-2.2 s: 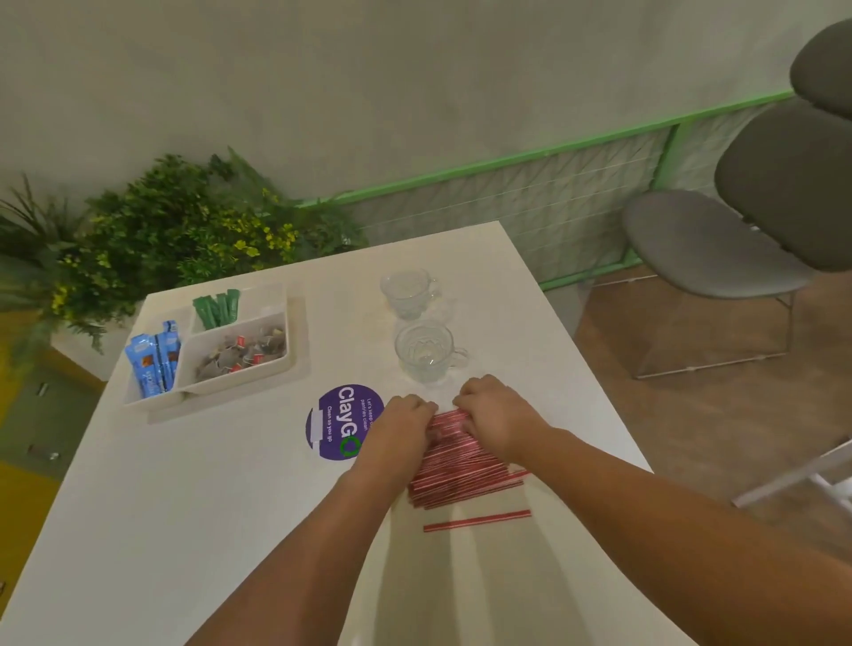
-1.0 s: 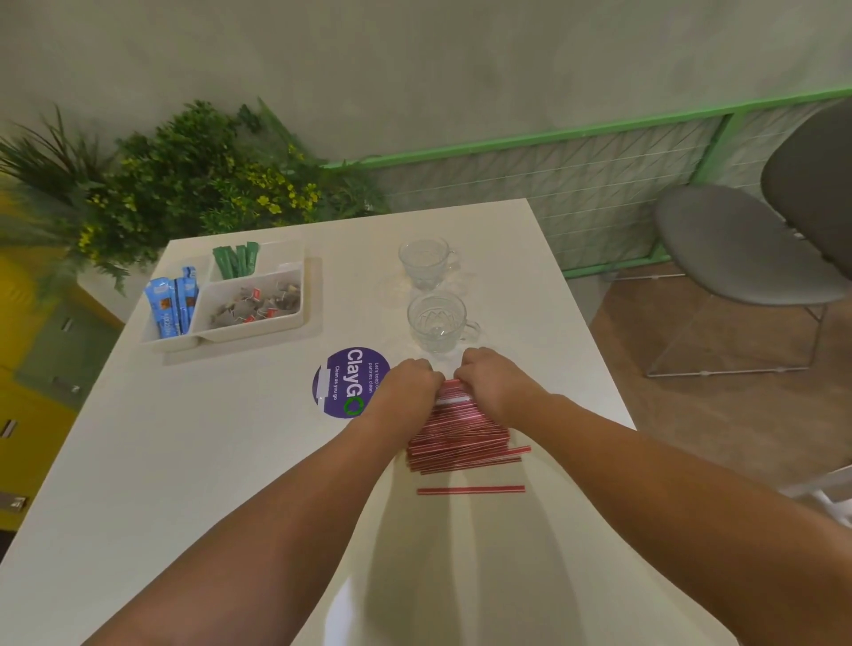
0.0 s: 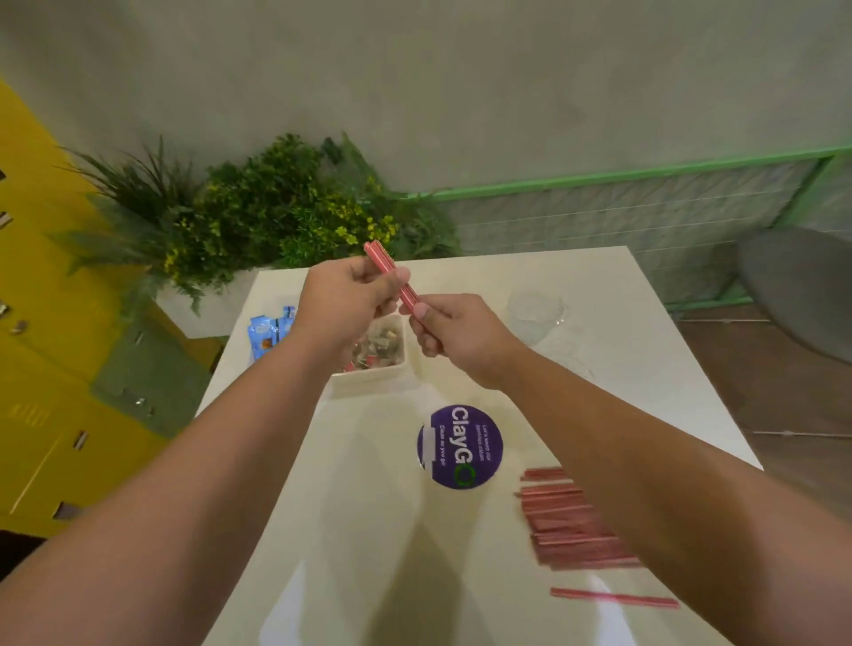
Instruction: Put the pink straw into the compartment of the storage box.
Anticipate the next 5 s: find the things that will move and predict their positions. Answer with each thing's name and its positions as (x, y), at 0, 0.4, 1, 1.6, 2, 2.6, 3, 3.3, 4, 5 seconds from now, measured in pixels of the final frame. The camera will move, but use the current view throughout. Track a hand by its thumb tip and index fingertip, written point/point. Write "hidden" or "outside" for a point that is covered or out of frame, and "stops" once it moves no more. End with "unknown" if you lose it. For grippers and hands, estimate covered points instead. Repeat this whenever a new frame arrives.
bunch of pink straws: (395, 277) (362, 233) (372, 286) (366, 287) stops
bunch of pink straws: hidden hidden hidden hidden hidden (568, 491) (595, 496) (593, 498) (587, 489) (540, 435)
left hand: (405, 271)/(400, 274) (363, 219)/(364, 223) (376, 282)/(366, 287) (363, 282)/(355, 284) (403, 302)/(397, 286) (544, 443)/(534, 423) (580, 491)/(577, 472) (578, 486)/(572, 478) (561, 479)/(565, 469) (519, 413)/(514, 419)
right hand: (418, 306)/(402, 322) (363, 249)/(356, 259) (374, 299)/(374, 301) (373, 293)/(378, 294) (417, 316)/(422, 292) (580, 469)/(566, 437) (604, 494)/(587, 479) (599, 483)/(586, 480) (603, 476)/(588, 478) (525, 434)/(543, 454)

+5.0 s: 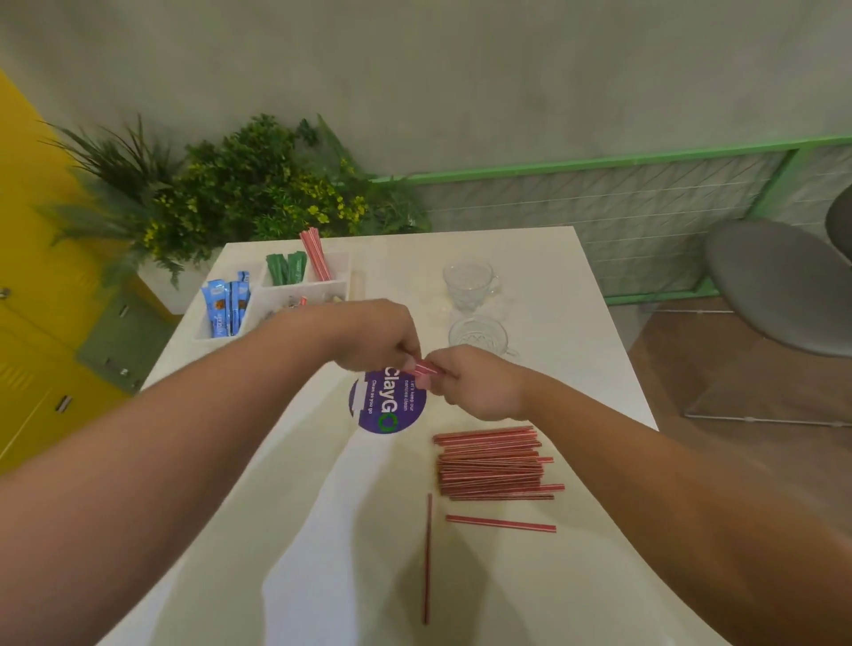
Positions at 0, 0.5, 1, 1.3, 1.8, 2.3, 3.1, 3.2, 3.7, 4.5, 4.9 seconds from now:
bunch of pink straws: (425, 370) (322, 227) (309, 216) (318, 241) (322, 256) stops
bunch of pink straws: hidden hidden hidden hidden hidden hidden (501, 527) (501, 527) (502, 539) (495, 468) (522, 450)
left hand: (413, 354)/(414, 361) (314, 196)/(314, 196) (306, 192)/(305, 194) (315, 217)/(317, 220) (320, 242)/(311, 222) (309, 236)/(303, 217) (419, 462)/(430, 454) (428, 510)/(442, 504) (409, 536)/(415, 545) (480, 467)/(483, 481) (516, 452)/(524, 462)
right hand: (420, 373)/(433, 390) (328, 244)/(314, 262) (307, 230)/(304, 245) (317, 246)/(315, 250) (326, 261)/(324, 261) (325, 253)/(328, 256) (457, 435)/(450, 411) (470, 482)/(465, 454) (528, 527)/(514, 529) (498, 464)/(487, 461) (519, 445)/(514, 445)

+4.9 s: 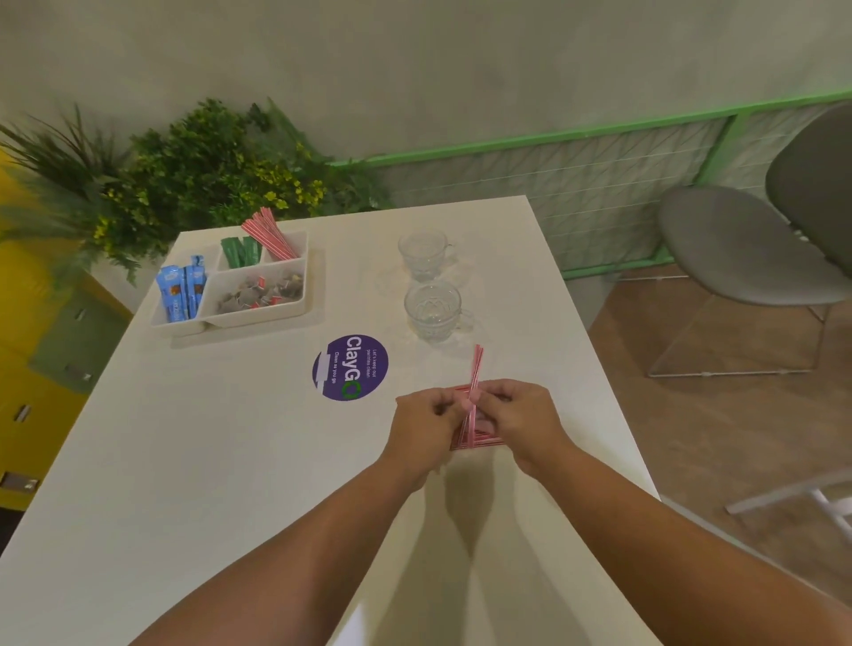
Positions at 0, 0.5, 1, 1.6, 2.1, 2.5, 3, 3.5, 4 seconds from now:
bunch of pink straws: (473, 397) (508, 386) (524, 393) (495, 369) (502, 371) (521, 371) (525, 385) (523, 390) (527, 393)
left hand: (468, 400)/(476, 408) (452, 396)/(441, 386) (441, 388)/(442, 391) (487, 375)/(497, 379) (485, 387)/(499, 395) (448, 387)/(440, 378) (437, 385)/(442, 390) (428, 387)/(440, 382) (428, 384)/(438, 379)
right hand: (472, 394)/(468, 395) (508, 384)/(496, 384) (524, 395)/(504, 384) (496, 372)/(477, 370) (493, 371)/(474, 373) (519, 355)/(503, 361) (518, 369)/(502, 374) (517, 373)/(500, 376) (522, 375)/(504, 377)

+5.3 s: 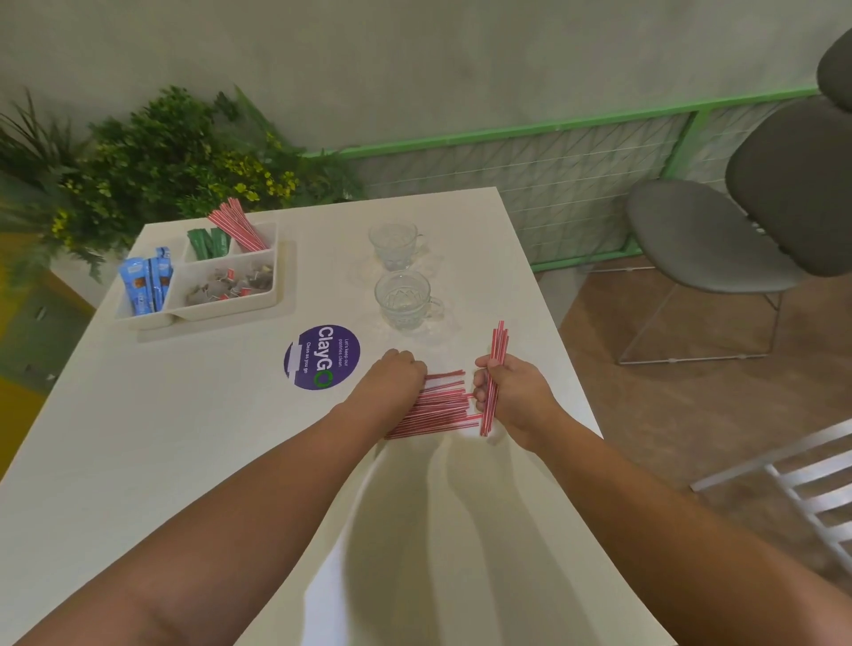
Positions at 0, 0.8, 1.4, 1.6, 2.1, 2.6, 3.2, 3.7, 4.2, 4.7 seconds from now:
bunch of pink straws: (494, 378) (299, 272) (231, 183) (241, 199) (250, 222) (250, 222) (243, 226) stops
left hand: (407, 378)/(416, 374) (283, 274)/(294, 274) (226, 187)/(229, 184) (235, 198)/(238, 201) (249, 230)/(248, 232) (246, 227)/(244, 228) (258, 244)/(259, 236) (378, 377)/(372, 367) (415, 408)/(411, 399) (402, 414)/(403, 409)
right hand: (488, 362)/(473, 367) (292, 268)/(270, 263) (231, 181)/(215, 186) (238, 195)/(229, 196) (244, 229)/(248, 228) (255, 227)/(258, 218) (266, 227)/(265, 217) (402, 371)/(404, 351) (436, 398)/(434, 397) (446, 392)/(441, 399)

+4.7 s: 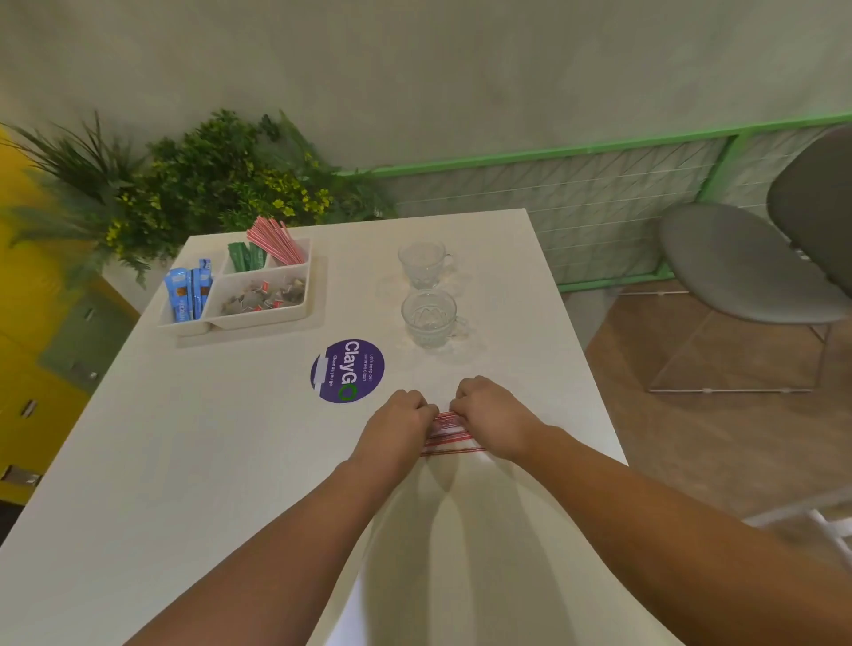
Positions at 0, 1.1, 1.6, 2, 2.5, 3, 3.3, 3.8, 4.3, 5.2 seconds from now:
bunch of pink straws: (449, 426) (380, 330) (272, 213) (267, 202) (290, 237) (288, 239) (281, 236) stops
left hand: (423, 432)/(425, 427) (365, 330)/(371, 334) (273, 223)/(283, 226) (272, 213)/(278, 217) (287, 243)/(290, 245) (271, 240)/(278, 237) (266, 245)/(278, 247) (291, 260)/(303, 245) (417, 389)/(411, 380) (441, 438)/(429, 437)
right hand: (468, 412)/(463, 419) (392, 319)/(387, 322) (266, 198)/(263, 203) (261, 192)/(260, 196) (285, 229)/(290, 235) (280, 239)/(293, 240) (280, 238)/(291, 235) (318, 244)/(324, 235) (443, 396)/(445, 371) (457, 440)/(474, 450)

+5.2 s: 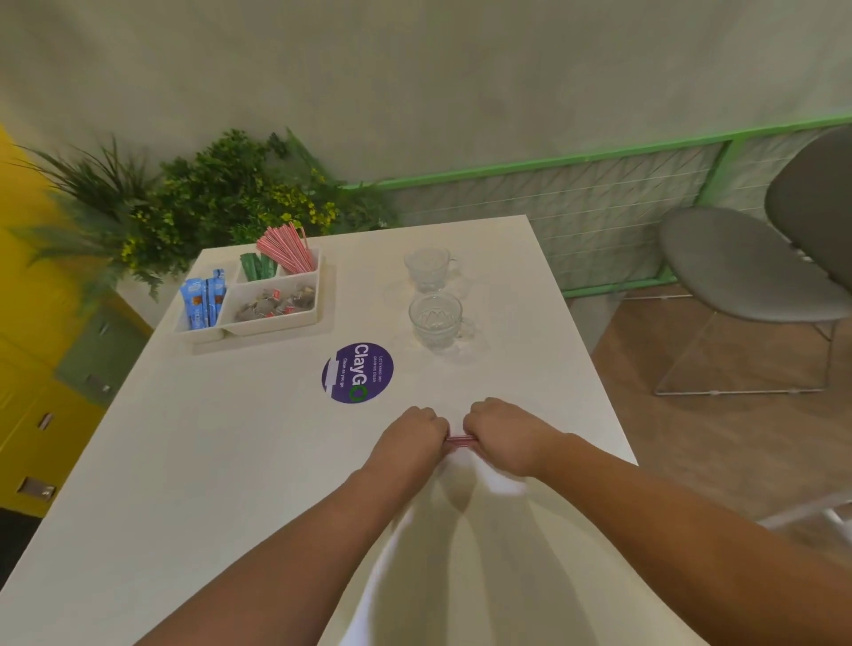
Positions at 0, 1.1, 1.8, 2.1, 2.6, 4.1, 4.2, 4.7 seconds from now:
bunch of pink straws: (459, 441) (459, 440) (314, 250) (272, 207) (281, 231) (276, 242) stops
left hand: (450, 433)/(439, 434) (413, 468)/(423, 463) (306, 270)/(315, 268) (275, 221)/(281, 220) (292, 247)/(289, 244) (244, 229)/(243, 219) (230, 229)/(228, 219) (179, 289)/(189, 292)
right hand: (466, 436)/(483, 445) (483, 434)/(477, 439) (307, 251)/(306, 251) (265, 202)/(264, 203) (262, 220)/(272, 225) (282, 219)/(289, 223) (285, 217)/(297, 217) (310, 261)/(313, 274)

